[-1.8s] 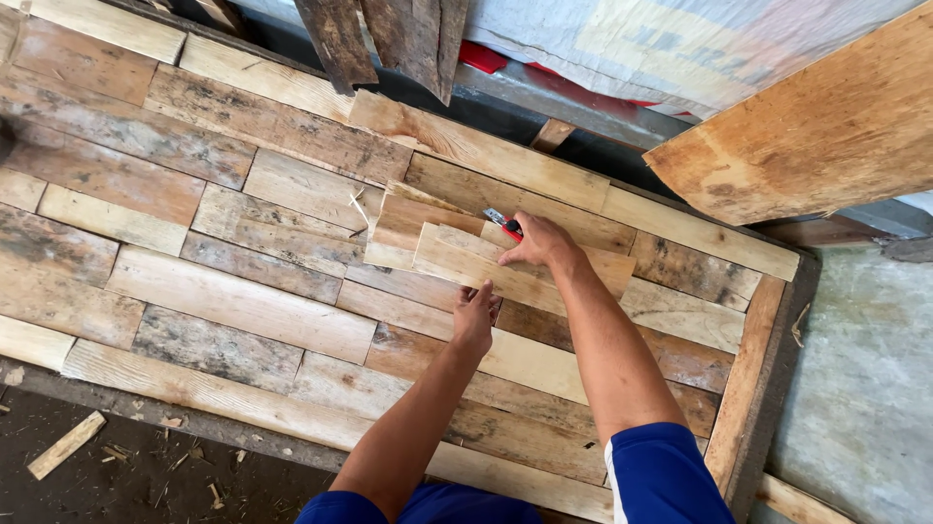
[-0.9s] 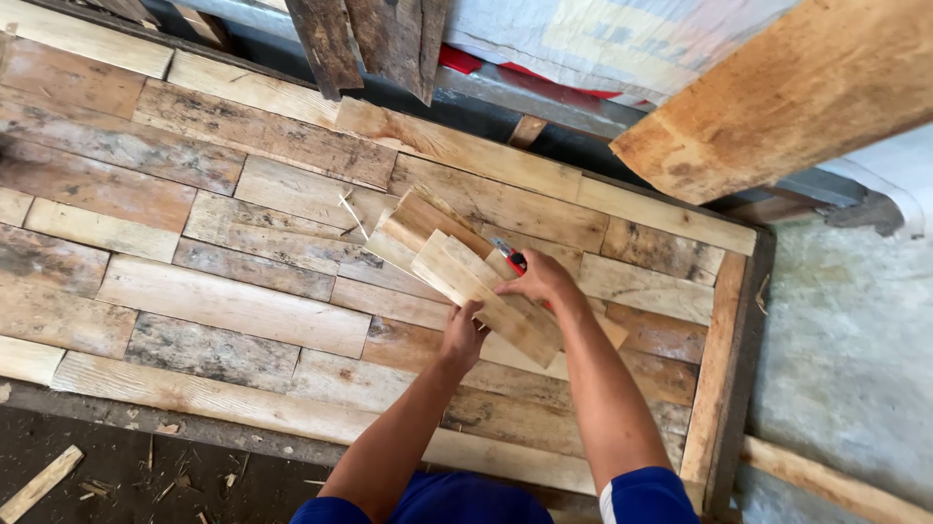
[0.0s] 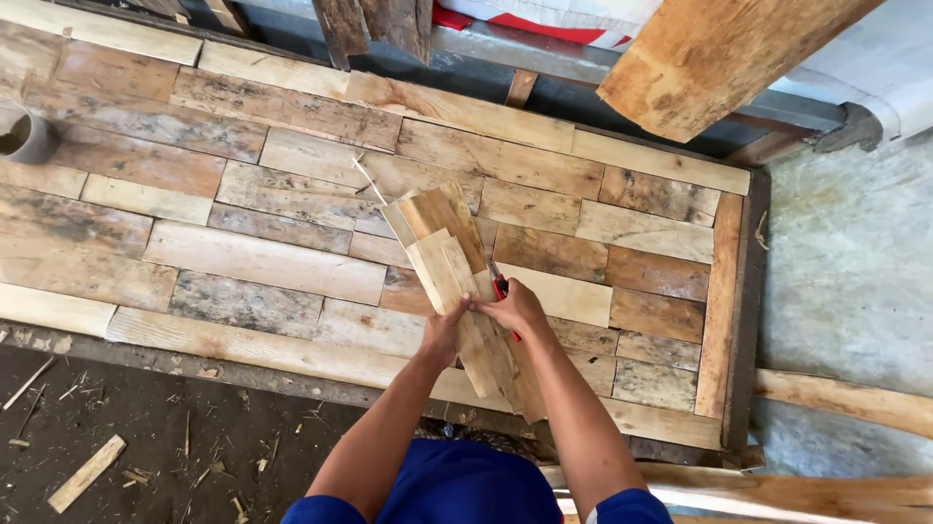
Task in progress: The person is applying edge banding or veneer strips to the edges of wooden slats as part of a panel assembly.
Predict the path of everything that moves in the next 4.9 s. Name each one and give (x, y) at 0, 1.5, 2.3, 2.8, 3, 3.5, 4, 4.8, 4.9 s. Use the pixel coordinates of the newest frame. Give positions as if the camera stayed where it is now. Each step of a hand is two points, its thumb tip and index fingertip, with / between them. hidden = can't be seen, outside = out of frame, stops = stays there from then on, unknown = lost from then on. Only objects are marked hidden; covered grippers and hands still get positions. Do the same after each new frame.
stack of wood veneer strips: (464, 298) (254, 229) (248, 221) (243, 200) stops
red utility knife: (501, 291) (278, 247) (255, 236) stops
thin wood splinters: (367, 178) (367, 178) (370, 176) (364, 156) (363, 164) (425, 167) (451, 191) (561, 207) (560, 206)
narrow stained veneer offcut: hidden hidden hidden (351, 220) (351, 220) (362, 215) (371, 210) (437, 198) (433, 194)
left hand: (467, 297)/(466, 296) (277, 235)/(264, 224) (269, 234)/(207, 206) (334, 222)/(336, 201) (343, 230)/(346, 209) (338, 210)/(340, 204) (378, 205)/(384, 194) (425, 205)/(426, 210) (424, 204)/(425, 207)
right hand: (468, 308)/(501, 297) (331, 227)/(332, 209) (378, 201)/(378, 197) (378, 174)/(377, 163) (380, 179)/(383, 173) (426, 178)/(429, 180) (450, 205)/(451, 208) (536, 213)/(547, 221) (537, 215)/(547, 222)

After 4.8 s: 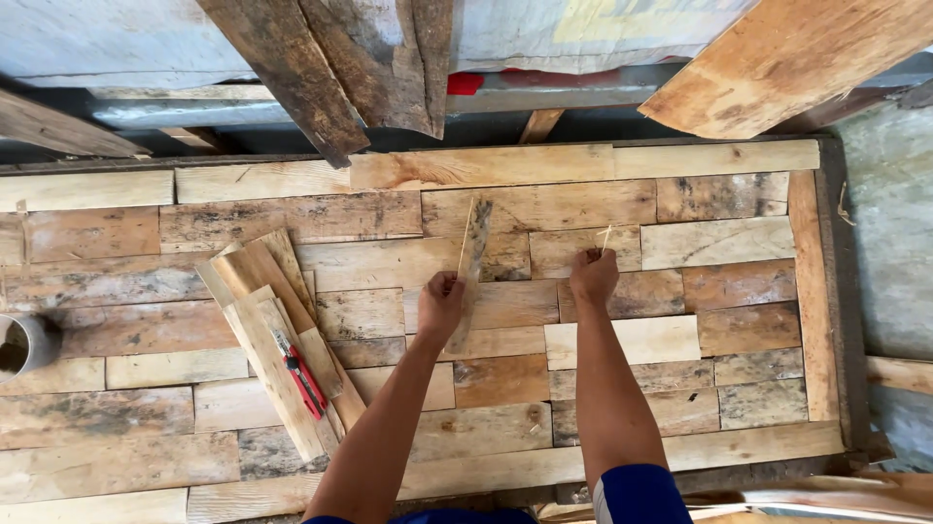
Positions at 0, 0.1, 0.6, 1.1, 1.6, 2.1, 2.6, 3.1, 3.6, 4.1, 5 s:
stack of wood veneer strips: (280, 342) (280, 342) (280, 342) (280, 342) (280, 342) (280, 342) (280, 372) (291, 368) stops
thin wood splinters: (606, 240) (605, 238) (537, 217) (513, 171) hidden hidden hidden hidden hidden hidden hidden
narrow stained veneer offcut: (471, 265) (465, 260) (418, 233) (410, 180) hidden hidden hidden hidden hidden hidden hidden
left hand: (462, 278)/(463, 281) (460, 276)/(461, 277) (426, 237)/(422, 243) (423, 181)/(426, 182) (424, 206)/(421, 188) (382, 304)/(382, 291) (281, 371)/(258, 374) (316, 363)/(306, 362) (319, 367)/(307, 359) (310, 365)/(304, 364) (309, 364)/(307, 361)
right hand: (579, 250)/(593, 255) (580, 252)/(593, 255) (520, 231)/(516, 229) (492, 170)/(488, 172) (508, 166)/(498, 153) (428, 250)/(422, 237) (315, 357)/(342, 324) (316, 353)/(359, 325) (303, 356)/(347, 330) (312, 353)/(343, 332) (324, 345)/(331, 341)

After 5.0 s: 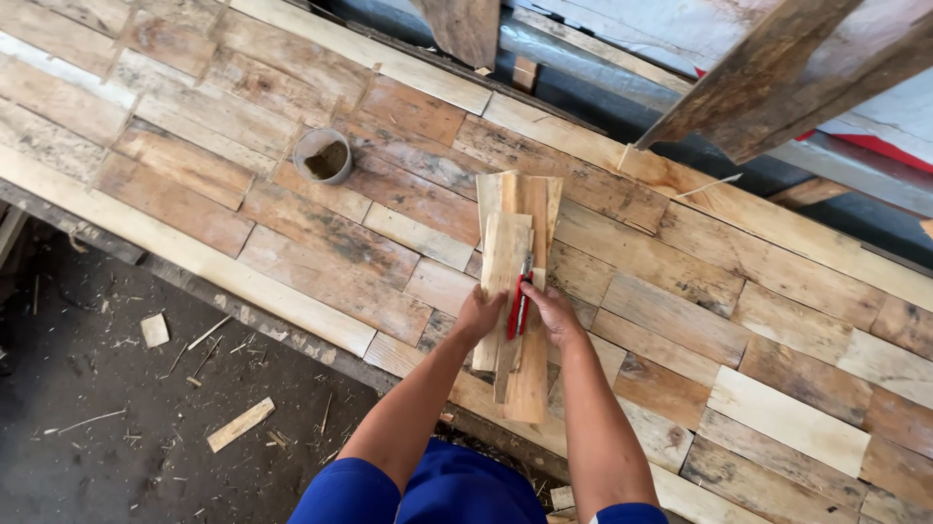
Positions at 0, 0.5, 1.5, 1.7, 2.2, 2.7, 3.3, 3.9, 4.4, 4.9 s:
stack of wood veneer strips: (515, 288) (499, 277) (364, 252) (363, 254) (296, 209) (200, 136) (176, 107) (170, 81) (97, 43) (97, 43)
red utility knife: (520, 298) (501, 298) (360, 258) (358, 260) (291, 213) (192, 137) (172, 104) (181, 97) (97, 47) (97, 47)
left hand: (506, 291)/(494, 289) (489, 287)/(470, 266) (385, 264)/(360, 219) (385, 263)/(352, 217) (332, 220)/(301, 177) (250, 161)/(234, 124) (223, 134)/(203, 94) (227, 111)/(191, 53) outside outside
right hand: (526, 283)/(521, 284) (514, 284)/(511, 280) (401, 248)/(405, 253) (397, 245)/(402, 250) (348, 204)/(356, 209) (256, 141)/(282, 144) (229, 115)/(255, 129) (248, 110)/(280, 116) (237, 19)/(266, 17) outside

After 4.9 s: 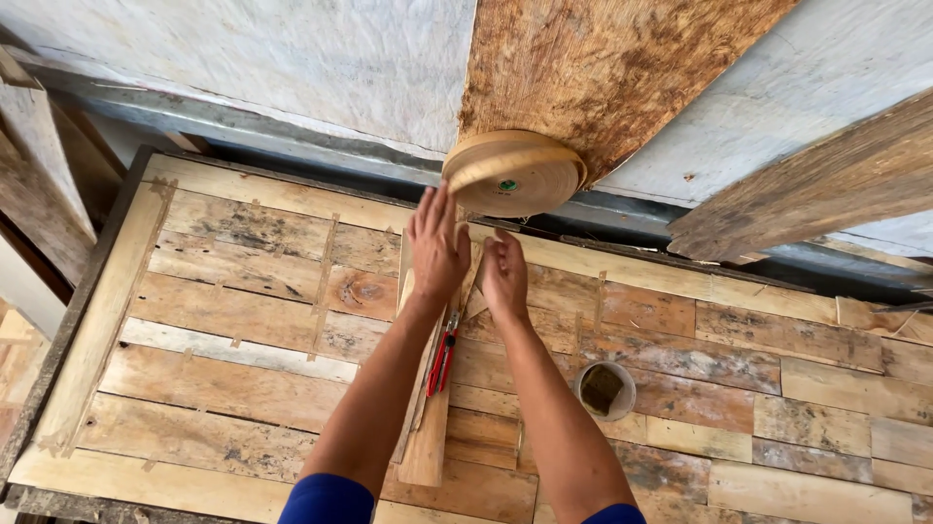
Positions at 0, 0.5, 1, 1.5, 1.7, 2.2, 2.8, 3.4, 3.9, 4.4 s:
strip of perforated brown tape: (464, 175) (547, 211) (490, 278) (464, 278) (444, 241) (458, 239) (479, 289) (466, 282) (463, 276) (511, 259)
left hand: (461, 224)/(445, 190) (463, 305)/(462, 309) (479, 259)/(473, 257) (477, 296)/(481, 289) (451, 253)/(429, 245) (444, 202)/(446, 204) (468, 251)/(475, 260) (439, 215)/(427, 199) (429, 197)/(427, 201) (474, 327)/(477, 318)
right hand: (488, 244)/(492, 232) (563, 253)/(540, 238) (459, 303)/(452, 309) (492, 261)/(497, 248) (487, 244)/(487, 234) (499, 243)/(495, 231) (463, 307)/(452, 325) (458, 305)/(468, 306) (476, 289)/(477, 287) (550, 250)/(528, 234)

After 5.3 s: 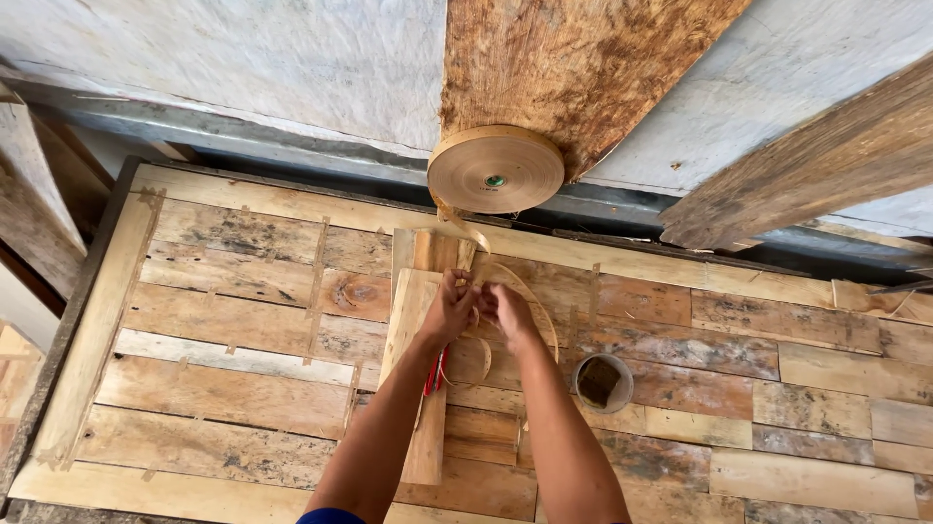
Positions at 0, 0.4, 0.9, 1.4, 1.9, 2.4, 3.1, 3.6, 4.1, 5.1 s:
red utility knife: (436, 371) (436, 371) (436, 371) (436, 371) (428, 366) (446, 348) (455, 375) (454, 379) (512, 404) (675, 397)
plastic cup with sponge: (602, 383) (602, 383) (602, 383) (602, 383) (602, 383) (602, 383) (602, 383) (602, 383) (602, 383) (643, 371)
strip of perforated brown tape: (488, 277) (495, 274) (492, 286) (465, 316) (465, 311) (461, 328) (464, 354) (473, 346) (548, 337) (540, 352)
left hand: (477, 286)/(471, 280) (475, 295)/(467, 299) (461, 295)/(463, 294) (418, 326)/(423, 331) (421, 342)/(424, 347) (417, 344)/(421, 349) (453, 363)/(444, 359) (453, 361)/(454, 371) (500, 385)/(494, 389) (612, 382)/(601, 391)
right hand: (490, 286)/(478, 290) (479, 287)/(477, 292) (490, 297)/(485, 296) (462, 340)/(472, 336) (441, 351)/(465, 335) (445, 356)/(474, 333) (457, 364)/(454, 346) (475, 359)/(471, 345) (519, 374)/(536, 353) (630, 376)/(623, 367)

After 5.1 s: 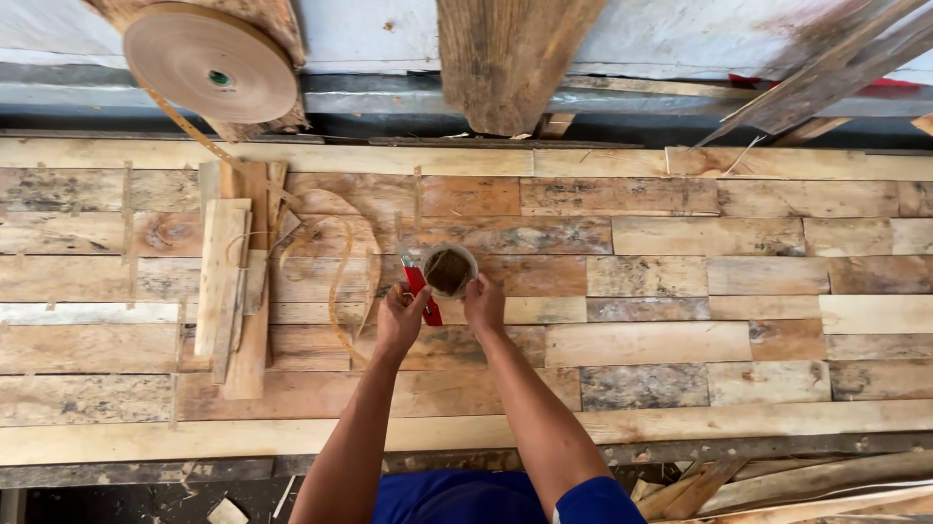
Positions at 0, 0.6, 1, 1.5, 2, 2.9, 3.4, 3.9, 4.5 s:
red utility knife: (420, 290) (492, 273) (519, 271) (517, 300) (496, 357) (643, 337) (685, 331) (723, 305) (723, 305)
plastic cup with sponge: (449, 271) (572, 234) (598, 233) (600, 244) (600, 244) (600, 244) (600, 244) (595, 237) (621, 233)
strip of perforated brown tape: (347, 269) (354, 272) (358, 275) (360, 294) (369, 297) (371, 308) (384, 299) (375, 288) (380, 283)
left hand: (428, 287)/(421, 297) (475, 280)/(466, 291) (493, 283)/(483, 293) (501, 310)/(488, 311) (500, 355)/(486, 341) (518, 323)/(523, 333) (535, 317)/(540, 308) (542, 304)/(542, 288) (563, 303)/(547, 263)
right hand: (470, 279)/(469, 272) (579, 253)/(574, 252) (601, 252)/(595, 249) (506, 297)/(496, 297) (498, 338)/(492, 332) (596, 314)/(600, 313) (608, 307)/(615, 304) (581, 259)/(585, 252) (605, 257)/(612, 252)

